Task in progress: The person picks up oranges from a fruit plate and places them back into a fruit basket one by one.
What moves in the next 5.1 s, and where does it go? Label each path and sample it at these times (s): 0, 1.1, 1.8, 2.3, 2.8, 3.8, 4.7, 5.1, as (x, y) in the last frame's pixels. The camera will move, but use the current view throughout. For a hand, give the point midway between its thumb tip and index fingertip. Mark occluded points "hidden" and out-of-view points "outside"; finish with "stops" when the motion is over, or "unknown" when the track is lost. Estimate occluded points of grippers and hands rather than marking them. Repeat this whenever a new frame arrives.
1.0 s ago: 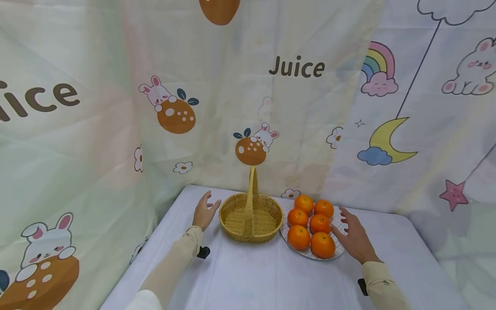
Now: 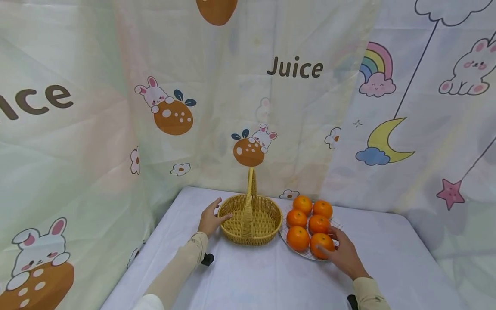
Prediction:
orange: (322, 245) (322, 244) (325, 240) (299, 228) (275, 221) (260, 223) (255, 226) (254, 226)
right hand: (324, 237) (323, 243) (326, 238) (300, 228) (274, 221) (258, 224) (261, 223) (268, 220)

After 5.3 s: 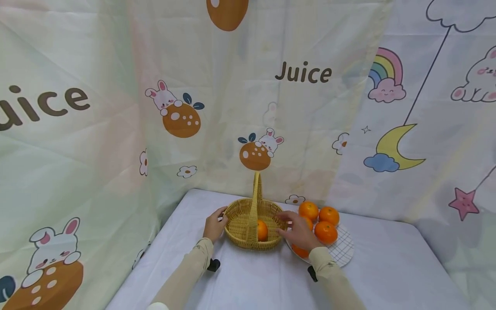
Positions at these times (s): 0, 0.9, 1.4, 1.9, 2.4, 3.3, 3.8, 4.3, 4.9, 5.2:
orange: (301, 248) (301, 248) (301, 248) (304, 245) (304, 244) (304, 236) (294, 226) (281, 218) (274, 212) (271, 213)
right hand: (279, 224) (303, 233) (305, 238) (303, 242) (303, 243) (304, 235) (295, 225) (281, 218) (274, 211) (272, 212)

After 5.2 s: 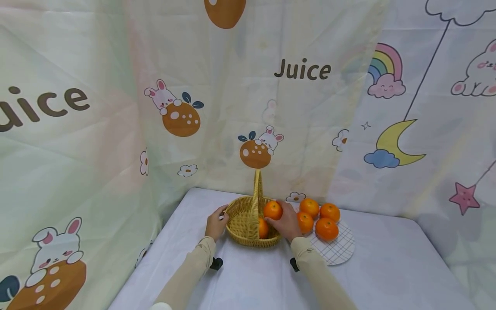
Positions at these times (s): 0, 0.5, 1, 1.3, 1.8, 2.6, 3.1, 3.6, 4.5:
right hand: (273, 210) (271, 209) (272, 213) (272, 213) (275, 211) (300, 208) (314, 211) (324, 214) (329, 225)

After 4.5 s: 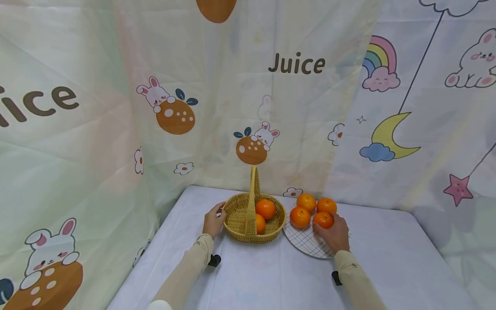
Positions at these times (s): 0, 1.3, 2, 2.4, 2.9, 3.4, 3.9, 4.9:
orange: (323, 221) (316, 208) (285, 207) (276, 210) (271, 213) (270, 215) (268, 218) (266, 222)
right hand: (326, 220) (316, 206) (284, 206) (275, 209) (272, 213) (270, 214) (268, 218) (267, 220)

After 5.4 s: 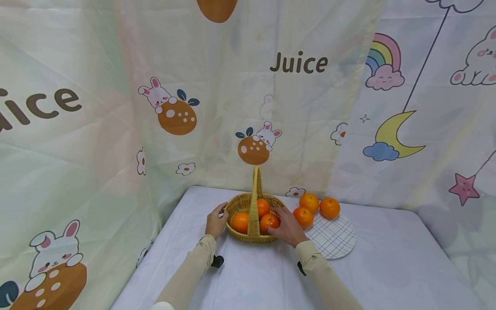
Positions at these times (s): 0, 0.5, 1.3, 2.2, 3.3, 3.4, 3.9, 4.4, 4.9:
orange: (303, 217) (303, 217) (303, 217) (303, 216) (303, 216) (302, 216) (304, 217) (302, 210) (290, 205)
right hand: (271, 220) (274, 217) (293, 211) (306, 213) (305, 216) (305, 216) (306, 217) (304, 210) (293, 205)

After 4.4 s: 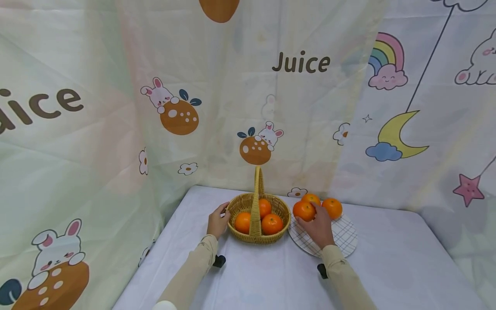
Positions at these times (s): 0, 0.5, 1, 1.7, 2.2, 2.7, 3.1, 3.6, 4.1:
orange: (304, 211) (292, 206) (280, 203) (276, 204) (268, 209) stops
right hand: (306, 211) (294, 206) (282, 202) (278, 203) (277, 208) (279, 209) (285, 209) (299, 206) (318, 204)

